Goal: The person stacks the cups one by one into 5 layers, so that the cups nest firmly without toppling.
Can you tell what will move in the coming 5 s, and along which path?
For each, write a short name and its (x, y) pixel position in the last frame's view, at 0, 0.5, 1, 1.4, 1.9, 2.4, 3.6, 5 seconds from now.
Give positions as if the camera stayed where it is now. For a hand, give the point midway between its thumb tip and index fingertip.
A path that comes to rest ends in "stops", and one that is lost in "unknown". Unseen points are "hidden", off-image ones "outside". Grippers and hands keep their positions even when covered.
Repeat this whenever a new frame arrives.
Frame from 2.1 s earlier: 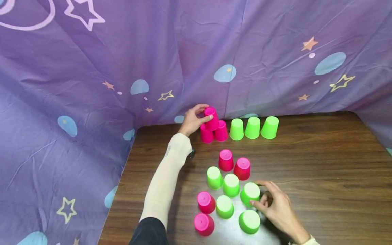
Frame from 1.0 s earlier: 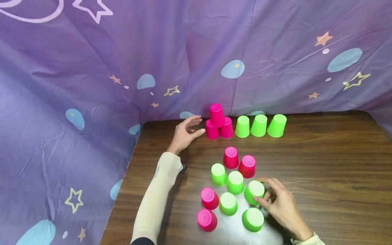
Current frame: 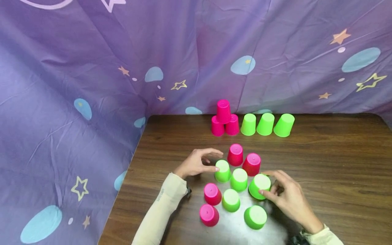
green plastic cup: (260, 186) (262, 182) (263, 179) (270, 166) (263, 146) (249, 127) (241, 110) (246, 110)
right hand: (264, 182) (265, 178) (267, 175) (275, 162) (269, 141) (254, 122) (245, 104) (257, 110)

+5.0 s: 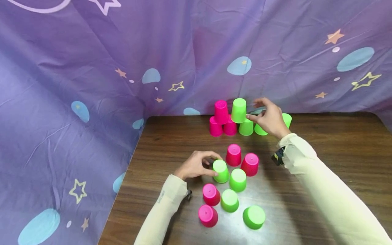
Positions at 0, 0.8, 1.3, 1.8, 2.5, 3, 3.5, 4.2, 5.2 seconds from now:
green plastic cup: (220, 171) (220, 150) (229, 136) (239, 127) (250, 120) (253, 110) (263, 106) (260, 108) (258, 110)
left hand: (225, 165) (222, 146) (232, 131) (242, 121) (255, 114) (258, 104) (268, 101) (267, 102) (264, 105)
right hand: (254, 110) (252, 148) (254, 156) (254, 158) (254, 160) stops

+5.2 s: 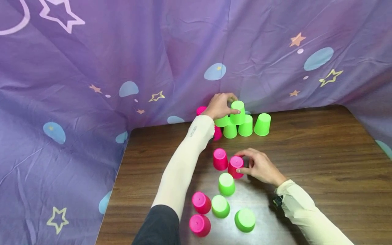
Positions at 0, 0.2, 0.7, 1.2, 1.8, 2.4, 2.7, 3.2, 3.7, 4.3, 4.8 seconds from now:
pink plastic cup: (236, 167) (236, 167) (236, 167) (236, 167) (239, 163) (241, 155) (243, 149) (249, 138) (259, 124) (261, 116) (260, 112)
left hand: (243, 107) (243, 107) (244, 106) (244, 105) (239, 107) (223, 133) (216, 151) (204, 177) (202, 194) stops
right hand: (241, 162) (241, 162) (240, 162) (240, 162) (243, 158) (245, 150) (247, 144) (254, 133) (264, 119) (266, 111) (263, 107)

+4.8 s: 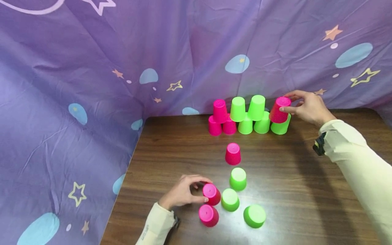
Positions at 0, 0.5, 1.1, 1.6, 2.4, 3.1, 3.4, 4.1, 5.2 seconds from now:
pink plastic cup: (212, 194) (212, 194) (212, 194) (211, 194) (206, 179) (209, 153) (213, 144) (220, 127) (225, 100)
left hand: (215, 190) (214, 190) (215, 189) (215, 189) (209, 173) (212, 149) (215, 140) (222, 121) (228, 95)
right hand: (285, 104) (282, 102) (282, 101) (285, 99) (289, 97) (296, 102) (298, 110) (285, 145) (258, 212)

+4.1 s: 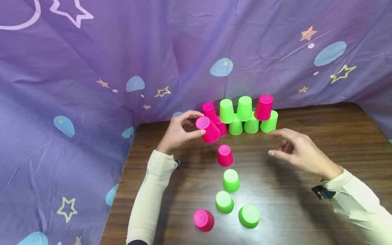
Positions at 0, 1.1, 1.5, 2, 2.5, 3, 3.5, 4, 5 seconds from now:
pink plastic cup: (208, 129) (211, 103) (213, 99) (215, 97) stops
green plastic cup: (249, 216) (249, 216) (249, 216) (249, 216) (249, 216) (249, 216) (249, 216) (252, 217) (253, 200)
left hand: (209, 124) (214, 98) (216, 94) (218, 91) (219, 90) (219, 90) (219, 89) (206, 100) (206, 154)
right hand: (272, 143) (250, 212) (251, 214) (251, 215) (252, 215) (253, 216) (253, 215) (255, 214) (256, 197)

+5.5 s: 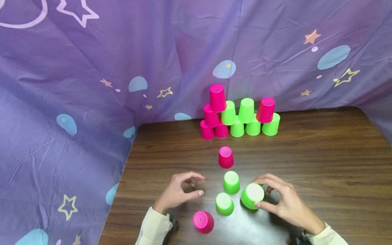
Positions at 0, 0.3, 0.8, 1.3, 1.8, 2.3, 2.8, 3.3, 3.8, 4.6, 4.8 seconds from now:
green plastic cup: (252, 196) (251, 191) (251, 181) (251, 167) (248, 151) (243, 138) (242, 124) (240, 109) (239, 101) (238, 94) (238, 95)
left hand: (209, 183) (208, 191) (203, 198) (203, 206) (206, 211) (209, 214) stops
right hand: (256, 193) (255, 188) (256, 178) (255, 163) (252, 146) (247, 133) (245, 119) (243, 105) (242, 95) (242, 87) (242, 87)

